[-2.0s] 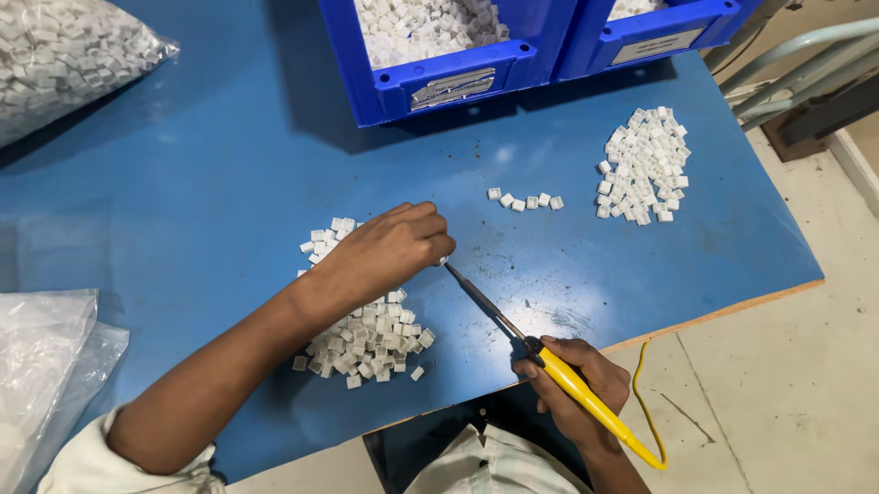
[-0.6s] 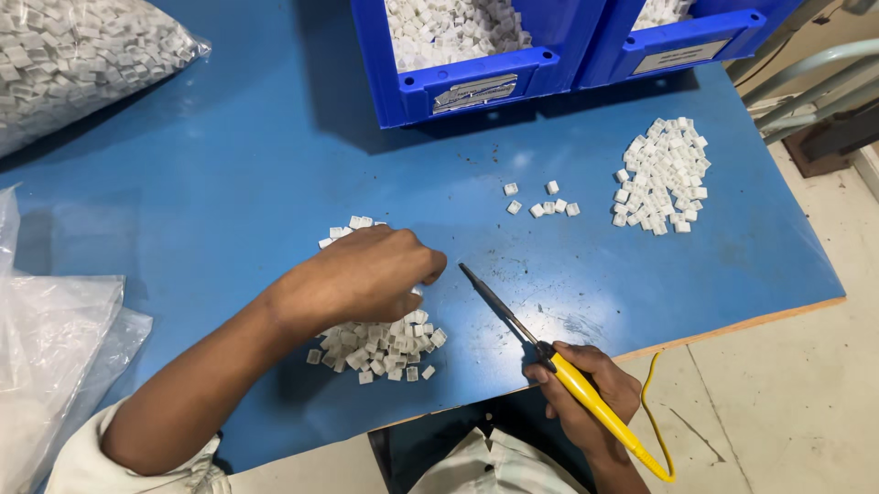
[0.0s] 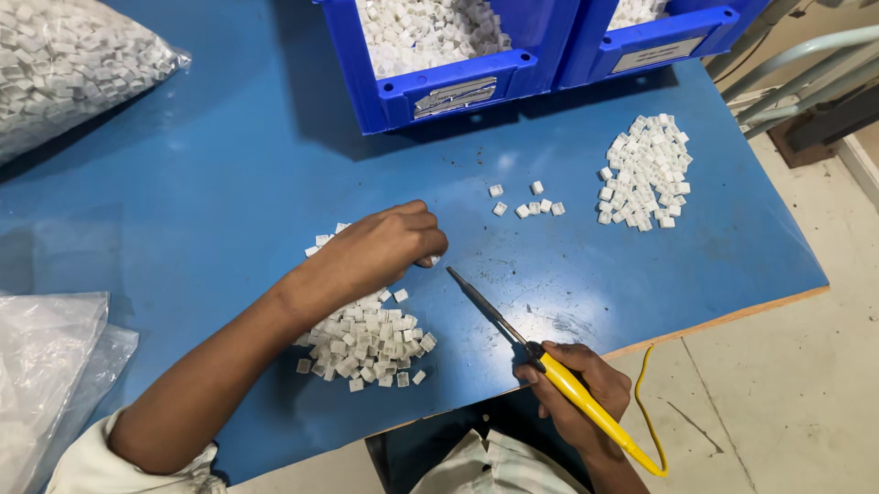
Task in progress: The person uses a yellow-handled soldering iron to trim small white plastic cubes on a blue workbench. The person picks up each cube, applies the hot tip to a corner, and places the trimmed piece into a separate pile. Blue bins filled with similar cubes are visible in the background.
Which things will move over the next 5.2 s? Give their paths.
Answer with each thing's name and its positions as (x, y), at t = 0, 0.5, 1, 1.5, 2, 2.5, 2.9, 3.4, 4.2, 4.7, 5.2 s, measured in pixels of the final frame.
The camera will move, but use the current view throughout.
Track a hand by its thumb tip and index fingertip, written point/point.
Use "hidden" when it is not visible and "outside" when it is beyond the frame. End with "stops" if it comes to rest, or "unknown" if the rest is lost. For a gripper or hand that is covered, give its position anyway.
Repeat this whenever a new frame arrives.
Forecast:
small white plastic cube: (435, 259) (444, 264) (443, 260) (441, 261) (444, 268) (445, 264) (467, 233) (497, 219) stops
left hand: (421, 259)/(430, 258) (437, 268)/(443, 261) (421, 264)/(447, 255) (437, 273)/(439, 258) (433, 271)/(445, 263) (434, 269)/(444, 259) (429, 277)/(448, 222) (430, 269)/(430, 262) (435, 270)/(445, 268) (435, 269)/(445, 264) (435, 260)/(455, 255)

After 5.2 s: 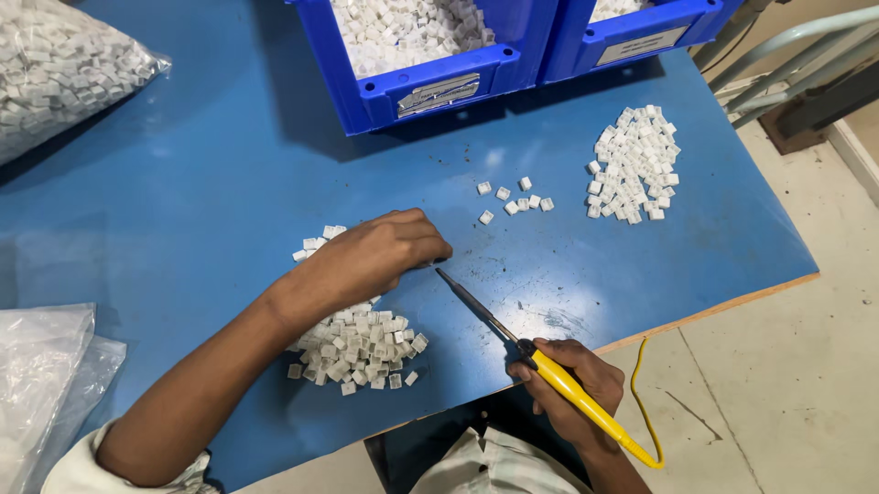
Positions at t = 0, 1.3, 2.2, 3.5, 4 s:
small white plastic cube: (433, 265) (427, 256) (475, 222) stops
left hand: (425, 260)/(445, 254) (404, 265)/(423, 251) (407, 280)/(410, 279) (410, 261)/(438, 250) (405, 275)/(440, 261)

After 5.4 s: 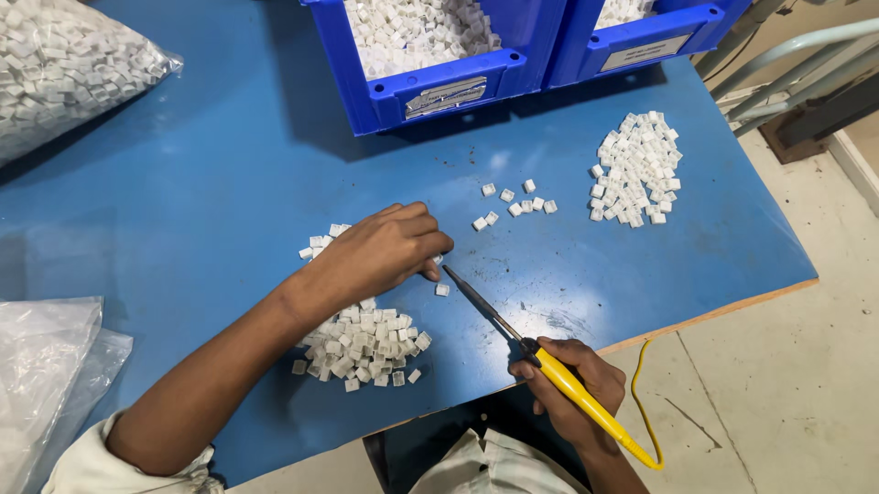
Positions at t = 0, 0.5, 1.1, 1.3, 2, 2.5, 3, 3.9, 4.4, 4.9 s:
small white plastic cube: (438, 259) (442, 267) (432, 252) (429, 248) (495, 194) stops
small white plastic cube: (442, 290) (442, 290) (442, 290) (442, 290) (434, 270) (423, 260) (438, 266) (431, 261) (435, 260) (438, 268)
left hand: (439, 275)/(438, 258) (430, 269)/(444, 259) (426, 252)/(431, 249) (419, 270)/(409, 257) (432, 278)/(422, 268) (423, 270)/(407, 261) (428, 267)/(435, 265) (423, 262)/(455, 245) (433, 278)/(430, 257) (426, 270)/(435, 265)

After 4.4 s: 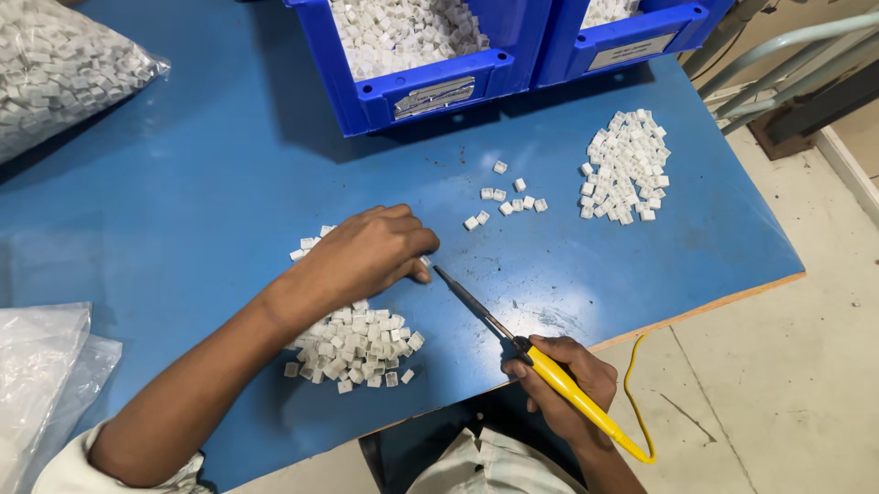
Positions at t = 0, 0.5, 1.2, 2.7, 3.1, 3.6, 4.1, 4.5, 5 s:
small white plastic cube: (426, 261) (429, 269) (423, 255) (466, 186) stops
small white plastic cube: hidden hidden hidden hidden (400, 259) (412, 253) (430, 267) stops
left hand: (425, 278)/(422, 257) (417, 270)/(427, 266) (407, 259)/(414, 250) (388, 286)/(401, 274) (399, 268)/(407, 259) (410, 265)/(407, 252) (406, 269)/(427, 266) (417, 262)/(429, 263) (420, 260)/(452, 247)

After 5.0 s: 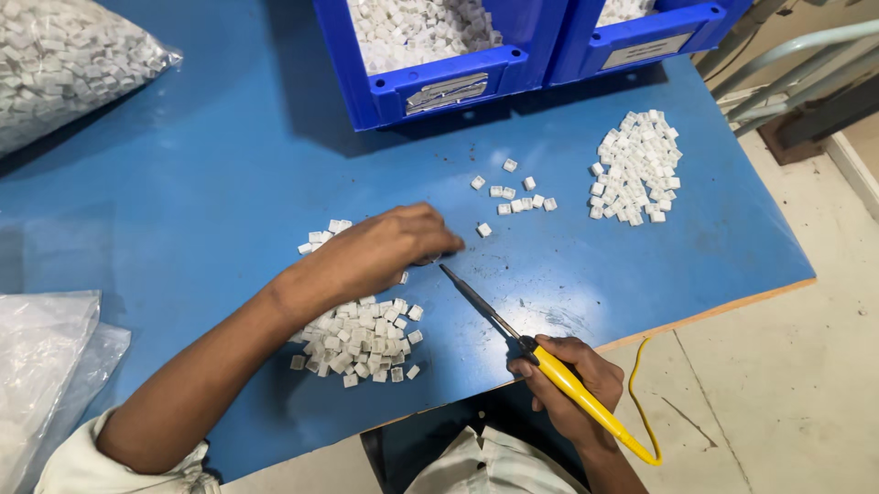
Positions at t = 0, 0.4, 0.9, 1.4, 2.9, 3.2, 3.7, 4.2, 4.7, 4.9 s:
small white plastic cube: (435, 259) (439, 255) (444, 263) (443, 258) (501, 203) stops
small white plastic cube: (402, 277) (402, 277) hidden hidden (440, 264) stops
left hand: (432, 255)/(464, 242) (433, 275)/(440, 251) (428, 267)/(442, 257) (431, 262)/(440, 255) (432, 269)/(439, 264) (431, 263)/(440, 258) (413, 261)/(463, 248) (418, 261)/(435, 256) (421, 263)/(437, 256) (426, 263)/(442, 254)

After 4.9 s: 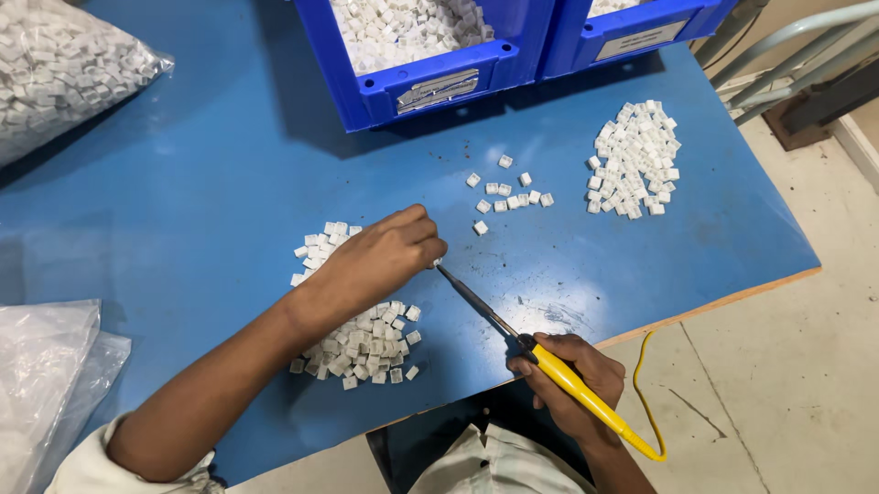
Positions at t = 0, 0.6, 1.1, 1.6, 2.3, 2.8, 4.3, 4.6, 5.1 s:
small white plastic cube: (435, 262) (428, 250) (483, 204) stops
small white plastic cube: hidden hidden (414, 304) (419, 254) (436, 266) (437, 264) (436, 264) (427, 255) (475, 212)
left hand: (419, 265)/(435, 255) (417, 280)/(412, 264) (419, 323)/(414, 311) (418, 272)/(422, 247) (425, 264)/(440, 264) (424, 264)/(436, 261) (418, 264)/(435, 261) (415, 256)/(426, 248) (413, 325)/(418, 306)

